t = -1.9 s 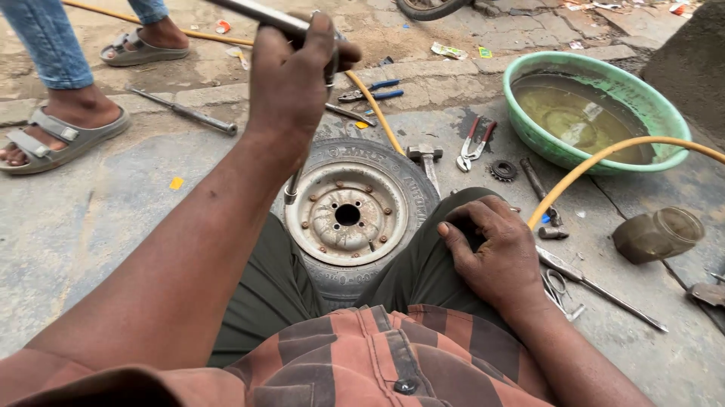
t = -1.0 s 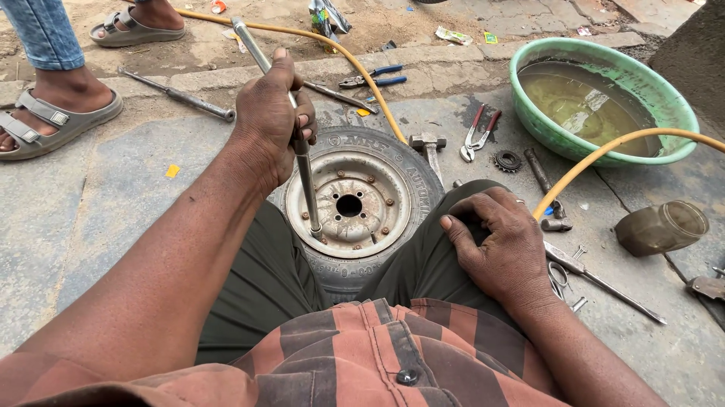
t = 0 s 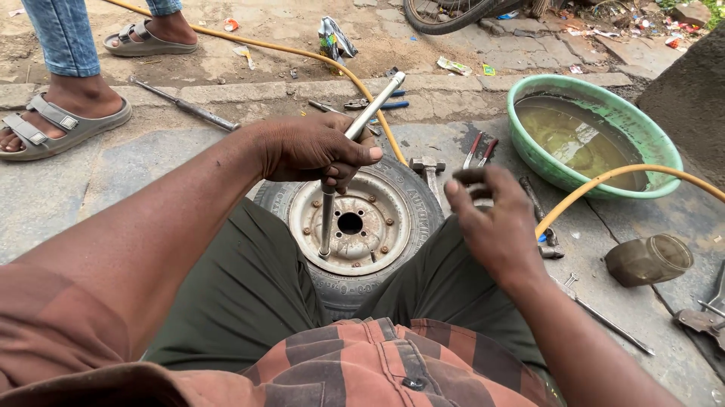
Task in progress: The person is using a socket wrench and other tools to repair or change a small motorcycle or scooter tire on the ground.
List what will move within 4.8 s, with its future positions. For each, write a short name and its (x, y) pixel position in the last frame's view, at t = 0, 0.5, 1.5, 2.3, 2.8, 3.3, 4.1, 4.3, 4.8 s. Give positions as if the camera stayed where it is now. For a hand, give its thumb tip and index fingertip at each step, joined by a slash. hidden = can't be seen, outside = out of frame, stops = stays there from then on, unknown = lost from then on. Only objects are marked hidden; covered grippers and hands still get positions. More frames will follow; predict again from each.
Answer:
L-shaped metal socket wrench: (342, 144) (339, 136) (355, 119) (387, 144) (384, 145) (381, 147) (410, 125) (415, 131) (417, 127)
left hand: (381, 151)/(367, 155) (363, 132)/(356, 129) (388, 114)/(389, 131) (413, 144)/(412, 156) (414, 149)/(411, 163) (411, 147)/(412, 159) (434, 120)/(434, 133) (436, 136)/(435, 134) (435, 134)/(437, 140)
right hand: (447, 184)/(457, 175) (357, 60)/(377, 94) (461, 153)/(486, 153) (482, 204)/(509, 223) (429, 237)/(437, 256) (363, 238)/(362, 253) (524, 164)/(519, 161) (532, 147)/(519, 137) (524, 172)/(522, 176)

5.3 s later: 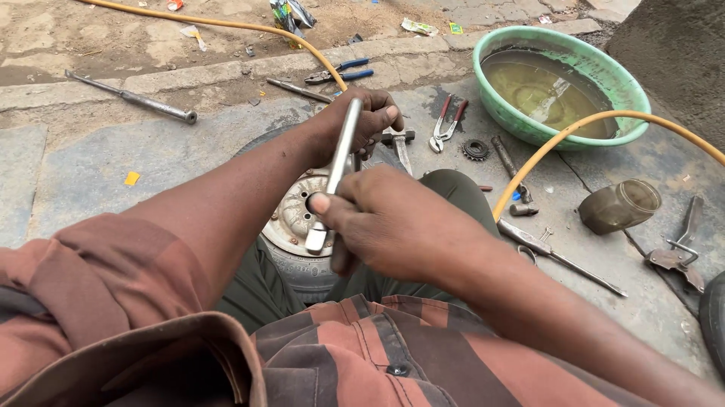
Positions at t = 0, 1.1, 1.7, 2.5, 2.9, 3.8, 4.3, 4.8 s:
L-shaped metal socket wrench: (356, 107) (362, 77) (376, 103) (351, 97) (350, 90) (362, 79) (338, 38) (323, 53)
left hand: (395, 110)/(396, 129) (393, 80)/(389, 100) (404, 117)/(397, 131) (385, 106)/(368, 126) (379, 109)/(371, 120) (379, 107)/(374, 107) (374, 60)/(361, 82) (353, 63)/(345, 83)
right hand: (306, 201)/(335, 245) (480, 68)/(467, 63) (443, 41)/(431, 32) (439, 51)/(439, 46) (449, 98)/(473, 99) (408, 148)/(441, 147) (433, 75)/(436, 77) (415, 64)/(416, 57)

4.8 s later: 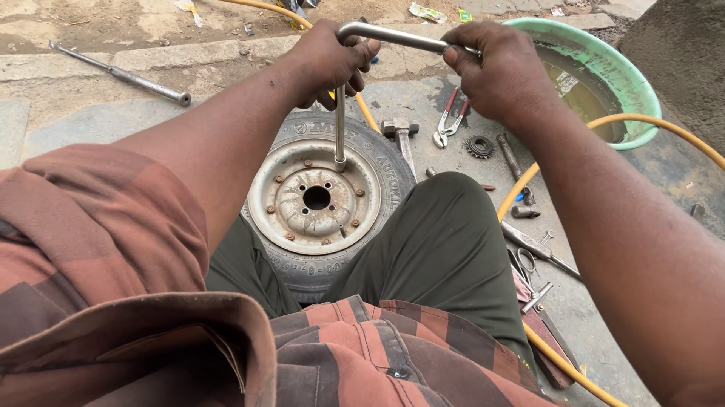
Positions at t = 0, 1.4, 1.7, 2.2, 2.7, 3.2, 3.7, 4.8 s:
L-shaped metal socket wrench: (344, 32) (331, 36) (323, 7) (306, 30) (303, 34) (305, 25) (297, 18) (257, 45)
left hand: (377, 45)/(365, 67) (383, 37)/(371, 64) (345, 13)/(351, 30) (337, 42)/(337, 55) (321, 44)/(320, 36) (319, 40)/(323, 43) (328, 9)/(316, 72) (290, 54)/(288, 83)
right hand: (448, 52)/(449, 44) (250, 124)/(283, 122) (405, 61)/(414, 48) (422, 34)/(415, 29) (385, 17)/(401, 16) (364, 118)/(413, 71) (384, 66)/(400, 71) (319, 120)/(355, 134)

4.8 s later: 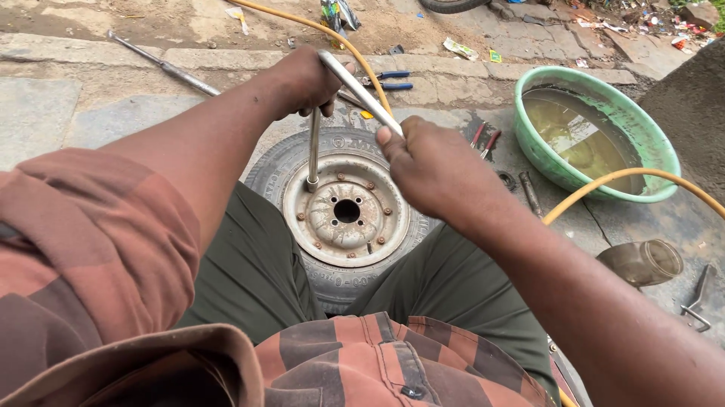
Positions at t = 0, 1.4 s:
L-shaped metal socket wrench: (324, 58) (316, 85)
left hand: (345, 69)/(337, 96) (341, 94)/(331, 114)
right hand: (377, 132)/(402, 150) (418, 109)/(425, 119)

